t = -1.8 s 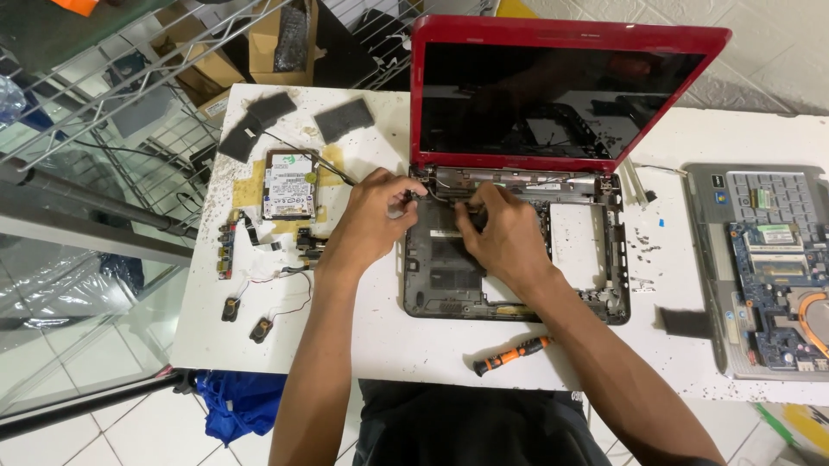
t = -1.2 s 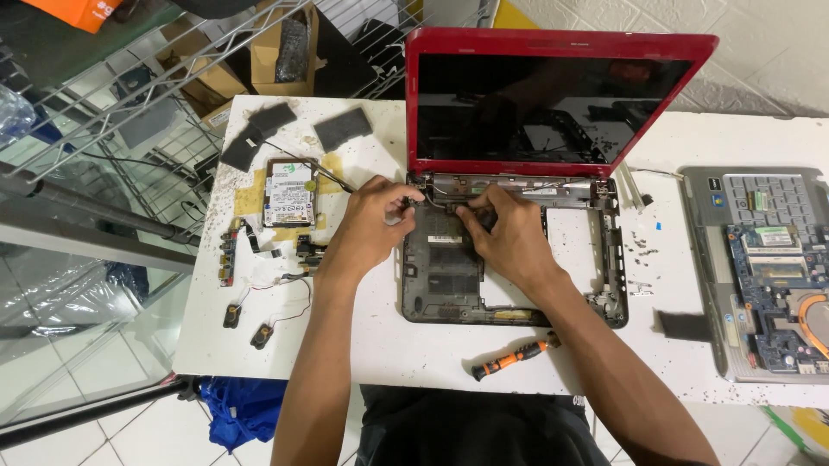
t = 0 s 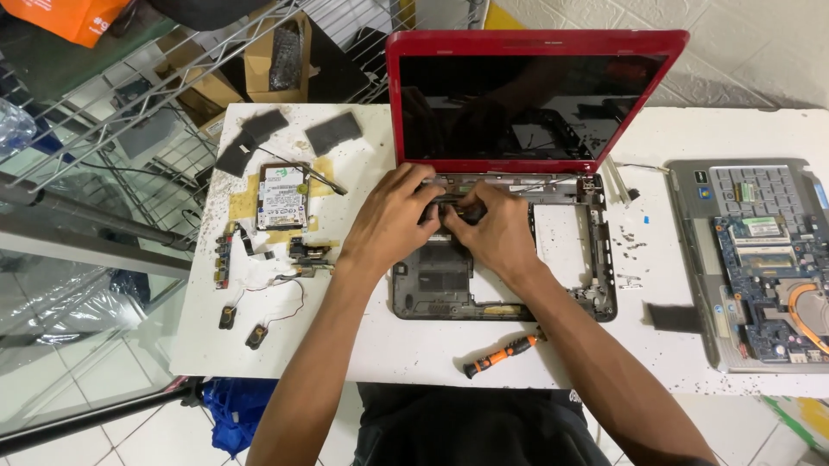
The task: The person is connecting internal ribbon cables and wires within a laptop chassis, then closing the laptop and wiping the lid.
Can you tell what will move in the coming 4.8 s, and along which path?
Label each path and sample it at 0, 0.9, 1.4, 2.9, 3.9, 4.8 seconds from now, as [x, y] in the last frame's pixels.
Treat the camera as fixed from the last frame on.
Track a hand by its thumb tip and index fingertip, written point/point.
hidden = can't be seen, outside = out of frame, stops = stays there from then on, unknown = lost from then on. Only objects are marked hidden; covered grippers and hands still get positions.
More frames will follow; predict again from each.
small black foam pad: [471, 211] [478, 206] [480, 207] [467, 206] [606, 197] [614, 172]
left hand: [433, 206]/[437, 194] [434, 199]/[432, 199] [434, 204]/[439, 196] [437, 203]/[431, 200] [454, 184]/[454, 169] [527, 197]/[516, 169]
right hand: [445, 208]/[461, 210] [453, 201]/[464, 208] [457, 209]/[462, 200] [449, 205]/[462, 204] [648, 141]/[595, 169] [569, 60]/[578, 10]

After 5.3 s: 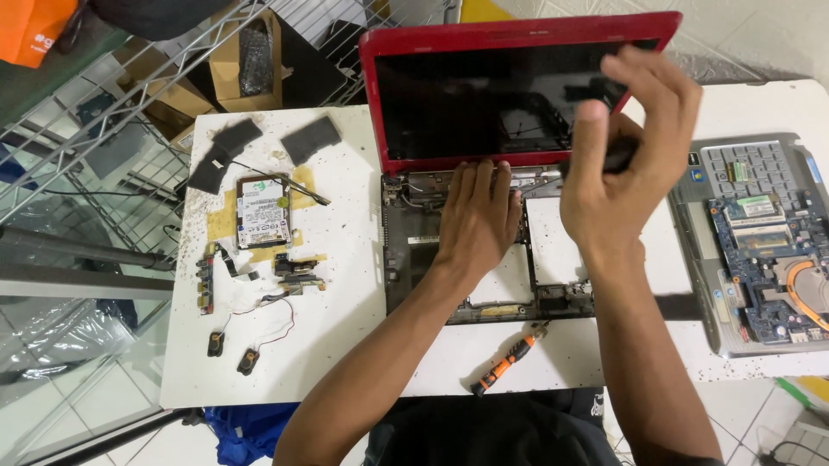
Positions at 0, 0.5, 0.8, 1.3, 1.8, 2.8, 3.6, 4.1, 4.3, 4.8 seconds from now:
small black foam pad: [617, 155] [626, 281] [665, 283] [605, 279] [562, 330] [560, 196] [519, 228] [518, 228] [521, 226] [565, 212]
left hand: [514, 191]/[506, 167] [518, 191]/[506, 163] [509, 187]/[504, 160] [515, 186]/[511, 164] [515, 186]/[512, 163] [493, 193]/[508, 166] stops
right hand: [598, 99]/[603, 65] [642, 285]/[636, 264] [687, 295]/[696, 286] [613, 291]/[595, 276] [570, 328]/[558, 342] [573, 203]/[557, 197] [533, 240]/[514, 232] [525, 244]/[512, 237] [528, 249]/[509, 241] [557, 206]/[548, 200]

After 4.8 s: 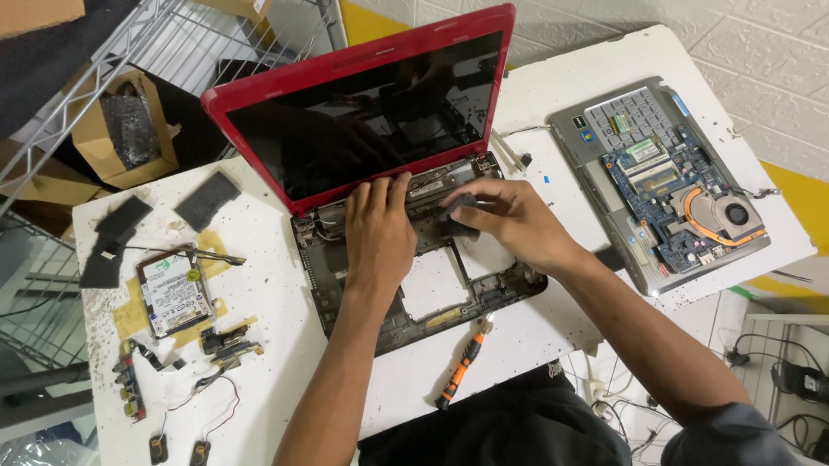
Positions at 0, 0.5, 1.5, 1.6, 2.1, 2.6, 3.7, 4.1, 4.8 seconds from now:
small black foam pad: [461, 215] [436, 221] [428, 233] [433, 238] [520, 156] [494, 172] [521, 219] [538, 241] [538, 245]
left hand: [396, 209]/[407, 178] [399, 215]/[406, 178] [397, 214]/[406, 178] [396, 217]/[407, 176] [398, 207]/[409, 177] [428, 197]/[413, 176] [435, 202]/[416, 176] stops
right hand: [453, 211]/[443, 207] [432, 223]/[424, 213] [448, 235]/[432, 236] [448, 244]/[427, 249] [521, 164]/[505, 153] [509, 185]/[493, 177] [532, 230]/[515, 225] [539, 251]/[529, 249] [545, 264]/[532, 258]

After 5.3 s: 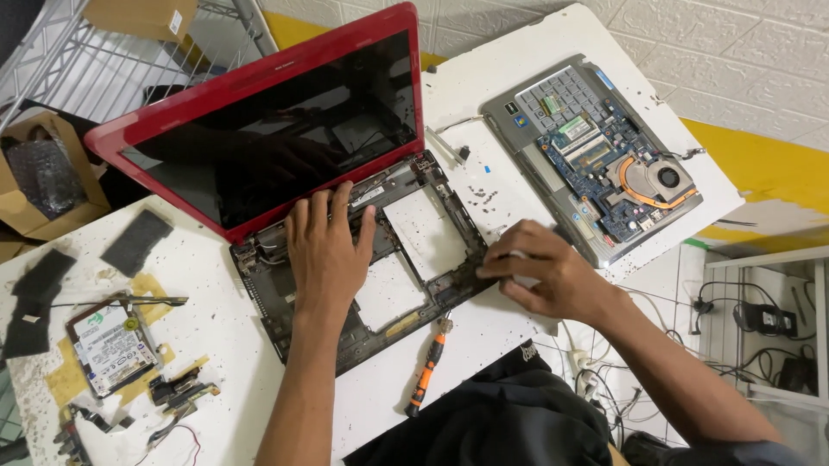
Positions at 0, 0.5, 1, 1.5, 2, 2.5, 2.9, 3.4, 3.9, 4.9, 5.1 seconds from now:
red laptop with open chassis: [332, 195] [332, 196] [327, 198] [328, 196] [330, 196] [315, 206] [315, 206] [314, 207] [312, 212] [304, 230] [307, 224]
small black foam pad: [490, 265] [501, 298] [453, 333] [410, 346] [396, 363] [352, 397] [375, 244] [366, 263] [356, 362] [290, 350] [271, 412]
left hand: [375, 209]/[350, 187] [373, 209]/[349, 188] [368, 213]/[345, 190] [363, 210]/[345, 187] [352, 209]/[341, 188] [309, 218]/[312, 203] [312, 216]/[318, 212] [310, 214]/[316, 213] [297, 216]/[299, 206] [151, 222]/[162, 185] [158, 217]/[164, 187]
right hand: [496, 285]/[483, 282] [498, 299]/[486, 302] [451, 332]/[438, 337] [411, 365]/[399, 349] [395, 376]/[381, 369] [353, 400]/[337, 394] [383, 254]/[364, 248] [375, 267]/[361, 270] [365, 362]/[347, 366] [304, 358]/[273, 355] [285, 406]/[253, 414]

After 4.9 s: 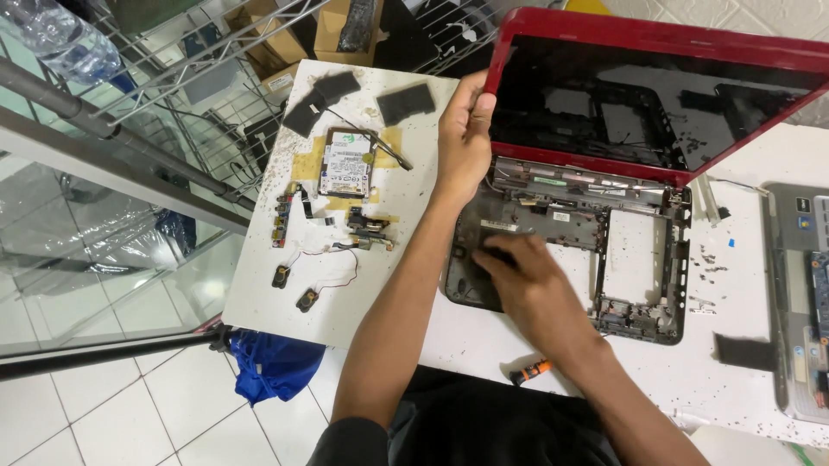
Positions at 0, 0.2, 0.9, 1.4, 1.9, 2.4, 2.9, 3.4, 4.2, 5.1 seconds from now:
red laptop with open chassis: [580, 175] [582, 174] [585, 171] [586, 170] [581, 172] [582, 169] [583, 168] [581, 164] [598, 169] [587, 170]
small black foam pad: [490, 258] [456, 290] [465, 301] [494, 266] [503, 259] [483, 238] [574, 304] [616, 322] [611, 322] [652, 328]
left hand: [489, 92]/[503, 70] [489, 91]/[501, 72] [492, 91]/[506, 74] [493, 90]/[509, 75] [495, 95]/[507, 78] [495, 86]/[512, 69] [512, 96]/[513, 69] [523, 93]/[521, 70] [510, 89]/[502, 109] [480, 87]/[480, 102]
right hand: [492, 272]/[476, 252] [464, 295]/[446, 281] [458, 308]/[448, 305] [500, 278]/[488, 265] [499, 264]/[487, 249] [479, 232]/[471, 231] [573, 302]/[559, 293] [618, 321]/[603, 311] [610, 323]/[596, 310] [661, 326]/[648, 320]

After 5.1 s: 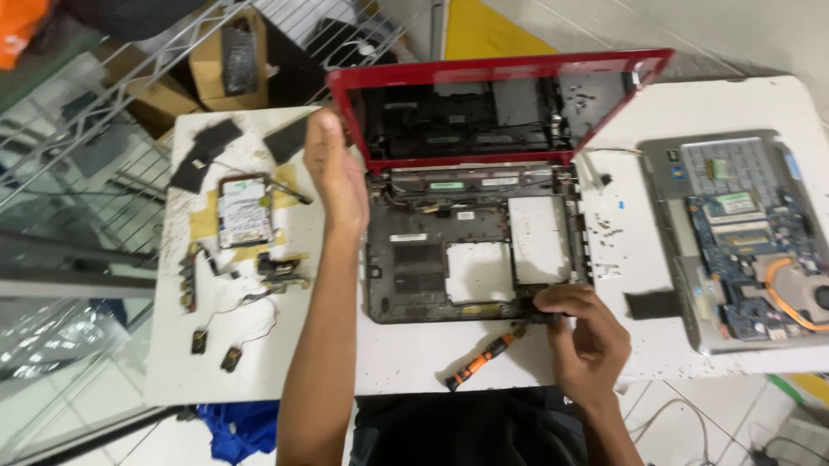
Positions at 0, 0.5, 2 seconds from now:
small black foam pad: [547, 315] [500, 328] [541, 307]
left hand: [329, 120]/[339, 133] [319, 120]/[342, 117] [342, 144]/[351, 115]
right hand: [554, 311]/[542, 308] [505, 324]/[498, 317] [542, 308]/[530, 297]

